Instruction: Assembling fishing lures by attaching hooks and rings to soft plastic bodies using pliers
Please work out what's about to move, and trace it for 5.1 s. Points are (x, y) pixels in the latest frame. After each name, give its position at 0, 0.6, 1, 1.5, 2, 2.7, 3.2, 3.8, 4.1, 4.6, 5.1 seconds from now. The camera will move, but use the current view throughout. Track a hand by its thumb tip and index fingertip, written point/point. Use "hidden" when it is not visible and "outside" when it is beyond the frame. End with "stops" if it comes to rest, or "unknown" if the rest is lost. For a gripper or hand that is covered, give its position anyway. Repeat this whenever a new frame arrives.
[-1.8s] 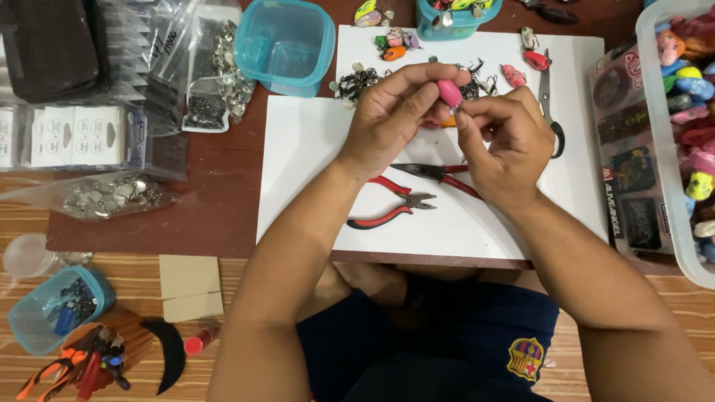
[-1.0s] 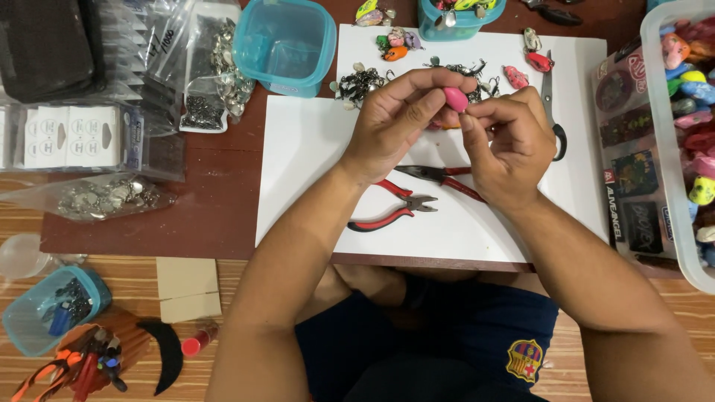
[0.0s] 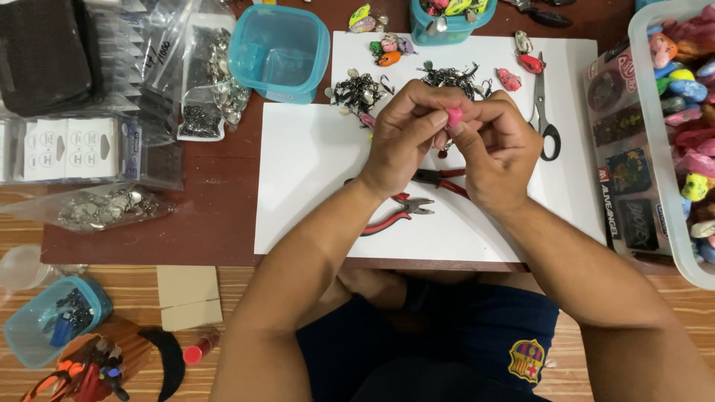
pink soft plastic frog lure: (454, 116) (431, 88) (433, 96) (435, 96) (460, 42) (463, 84) (466, 86) (466, 89) (468, 90) (467, 98) (466, 92)
left hand: (438, 114)/(456, 104) (432, 102)/(431, 72) (448, 120)/(433, 87) (450, 122)/(426, 80) (455, 67)/(457, 32) (449, 83)/(471, 59) (452, 94)/(470, 71) (452, 97)/(469, 75) (453, 98)/(469, 76) (450, 105)/(467, 87) (450, 99)/(467, 76)
right hand: (443, 120)/(450, 113) (436, 127)/(442, 114) (432, 127)/(439, 117) (431, 125)/(436, 116) (474, 95)/(476, 81) (475, 94)/(475, 89) (474, 104)/(480, 96) (476, 106)/(479, 101) (476, 107)/(482, 102) (473, 113)/(478, 106) (479, 110)/(481, 103)

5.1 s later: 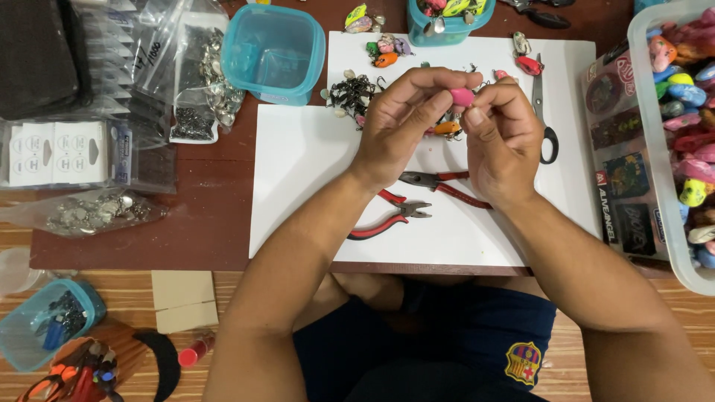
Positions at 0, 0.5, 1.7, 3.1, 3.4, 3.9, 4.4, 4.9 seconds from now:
right hand: (474, 115)/(477, 108) (472, 114)/(475, 109) (471, 110)/(471, 101) (460, 106)/(463, 102) (462, 104)/(462, 100) (462, 106)/(463, 102) (466, 115)/(469, 107) (467, 115)/(468, 107)

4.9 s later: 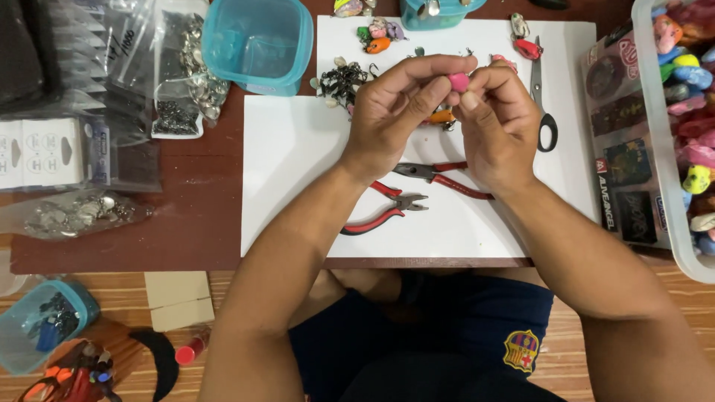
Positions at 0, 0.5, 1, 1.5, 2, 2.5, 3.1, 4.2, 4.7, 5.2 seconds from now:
pink soft plastic frog lure: (458, 83) (457, 85) (456, 86) (457, 84) (458, 86) (458, 84) (459, 83) (462, 87) (462, 92) (424, 60)
left hand: (444, 93)/(459, 68) (442, 93)/(458, 69) (441, 93)/(459, 70) (443, 94)/(459, 70) (443, 95)/(460, 71) (444, 94)/(460, 68) (445, 93)/(460, 68) (446, 97)/(465, 73) (445, 98)/(462, 80) (410, 64)/(420, 39)
right hand: (466, 100)/(468, 91) (467, 104)/(470, 95) (463, 103)/(466, 96) (465, 101)/(467, 92) (465, 103)/(468, 96) (465, 102)/(468, 93) (466, 102)/(468, 94) (468, 105)/(470, 96) (465, 104)/(470, 95) (439, 110)/(444, 92)

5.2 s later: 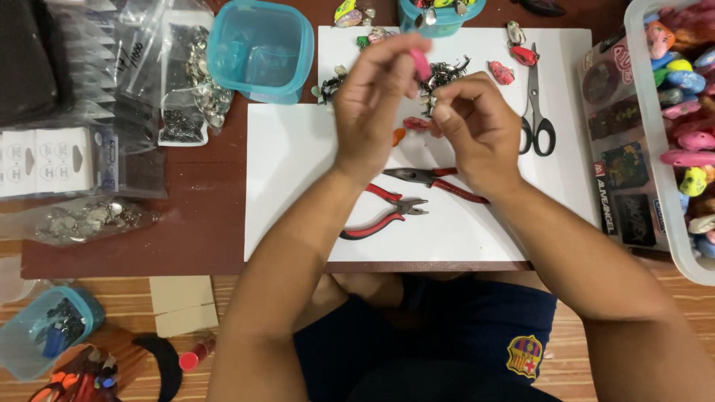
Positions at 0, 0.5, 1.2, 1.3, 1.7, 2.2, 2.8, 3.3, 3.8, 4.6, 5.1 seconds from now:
pink soft plastic frog lure: (421, 65) (420, 71) (450, 96) (448, 103) (436, 100) (438, 95) (436, 90) (435, 105) (430, 107) (464, 86) (474, 82)
left hand: (407, 69)/(416, 45) (437, 93)/(413, 63) (456, 108)/(453, 75) (456, 113)/(460, 82) (450, 100)/(452, 81) (451, 100)/(453, 78) (445, 99)/(442, 86) (444, 119)/(444, 103) (435, 120)/(437, 105) (440, 86)/(435, 64) (446, 90)/(444, 81)
right hand: (437, 113)/(441, 95) (421, 117)/(427, 104) (477, 98)/(468, 77) (477, 93)/(480, 77) (539, 34)/(559, 18) (458, 85)/(458, 75) (471, 87)/(472, 79) (469, 108)/(468, 104) (474, 108)/(473, 108) (464, 96)/(472, 73) (471, 91)/(481, 70)

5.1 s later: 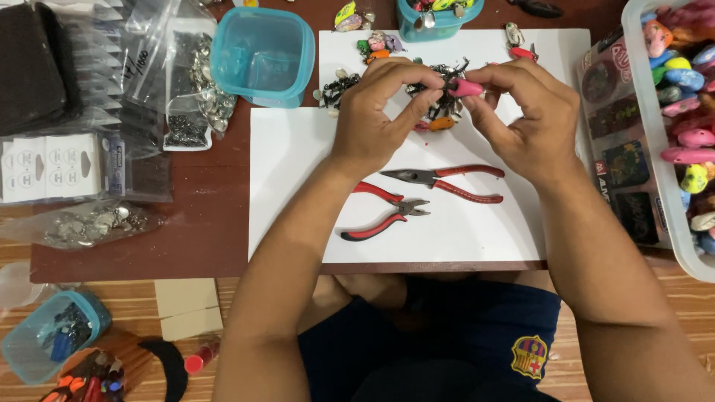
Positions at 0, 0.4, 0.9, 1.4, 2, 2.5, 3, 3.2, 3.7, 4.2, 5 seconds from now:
pink soft plastic frog lure: (467, 88) (472, 90) (461, 107) (456, 112) (465, 88) (463, 91) (462, 93) (467, 93) stops
left hand: (440, 96)/(438, 88) (431, 97)/(435, 77) (437, 99)/(451, 89) (444, 108)/(453, 86) (438, 103)/(442, 78) (437, 99)/(439, 84) (429, 91)/(437, 79) (437, 95)/(447, 84) (440, 99)/(450, 88) (442, 103)/(449, 93) (445, 106)/(452, 96)
right hand: (465, 97)/(473, 77) (470, 97)/(476, 79) (464, 114)/(460, 107) (458, 120)/(452, 107) (464, 98)/(468, 78) (460, 101)/(466, 83) (462, 102)/(467, 84) (465, 102)/(473, 81) (464, 103)/(470, 87) (463, 106)/(470, 91) (466, 101)/(472, 86)

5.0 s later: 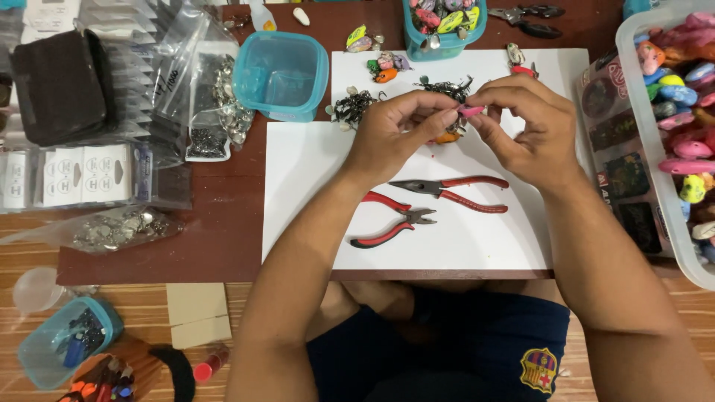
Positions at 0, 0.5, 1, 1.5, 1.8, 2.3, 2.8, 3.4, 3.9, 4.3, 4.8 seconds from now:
pink soft plastic frog lure: (471, 112) (468, 110) (476, 101) (474, 103) (462, 114) (459, 126) (457, 128) (447, 116) (453, 116) (447, 105) (447, 98)
left hand: (449, 121)/(456, 112) (444, 117)/(451, 113) (453, 116)/(456, 108) (454, 116)/(457, 106) (453, 120)/(460, 84) (455, 124)/(464, 112) (460, 125)/(463, 115) (459, 119)/(463, 112) (464, 130)/(456, 107) (450, 110)/(426, 97) (441, 105)/(428, 85)
right hand: (469, 117)/(474, 103) (484, 106)/(495, 102) (495, 92)/(501, 93) (493, 97)/(492, 88) (472, 110)/(474, 105) (471, 114)/(475, 108) (474, 111)/(477, 109) (476, 107)/(478, 106) (470, 106)/(483, 102) (485, 101)/(481, 99) (461, 122)/(467, 117)

